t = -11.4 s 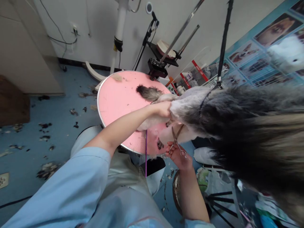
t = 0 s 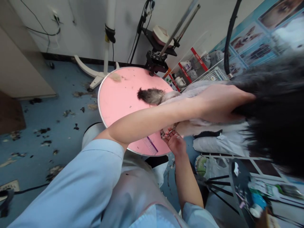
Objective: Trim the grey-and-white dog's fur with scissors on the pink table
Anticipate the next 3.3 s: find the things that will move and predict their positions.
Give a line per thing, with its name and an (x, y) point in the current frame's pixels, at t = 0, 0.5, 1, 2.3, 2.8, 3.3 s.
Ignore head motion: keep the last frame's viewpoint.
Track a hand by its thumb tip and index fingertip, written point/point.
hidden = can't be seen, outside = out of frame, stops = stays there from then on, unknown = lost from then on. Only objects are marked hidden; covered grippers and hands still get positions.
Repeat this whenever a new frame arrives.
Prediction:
curved silver grooming scissors: (171, 132) (171, 134) (167, 137) (162, 137) (167, 150) (167, 141)
grey-and-white dog: (216, 108) (216, 108) (216, 108) hidden (213, 100) (214, 101)
right hand: (173, 136)/(170, 131) (171, 136)/(167, 131) (167, 138)/(164, 133) (160, 144)/(158, 139) (168, 158)/(163, 151) (167, 149)/(164, 145)

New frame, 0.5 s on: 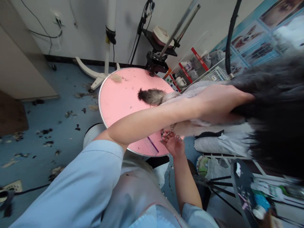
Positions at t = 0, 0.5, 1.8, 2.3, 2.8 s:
curved silver grooming scissors: (171, 134) (168, 137) (162, 137) (167, 150) (168, 141)
grey-and-white dog: (216, 108) (216, 108) hidden (213, 99) (214, 100)
right hand: (171, 136)/(167, 131) (167, 139)/(164, 133) (160, 144)/(158, 139) (168, 158)/(163, 151) (168, 150)/(164, 145)

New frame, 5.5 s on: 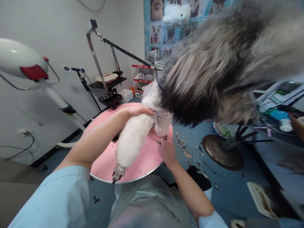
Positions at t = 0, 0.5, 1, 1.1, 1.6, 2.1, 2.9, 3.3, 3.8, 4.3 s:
curved silver grooming scissors: hidden (150, 161) (169, 143) (171, 134) (168, 125) (165, 128) (163, 133) (162, 136) (160, 137) (160, 143)
purple grooming comb: (157, 141) (149, 153) (152, 157) stops
right hand: (162, 147)/(161, 141) (156, 157)/(150, 147) (174, 150)/(165, 147) (181, 139)/(171, 141) (177, 130)/(169, 132) (172, 132)/(164, 134) (167, 138)/(161, 138) (165, 140)/(160, 140) (165, 143)/(159, 142) (162, 148)/(157, 145)

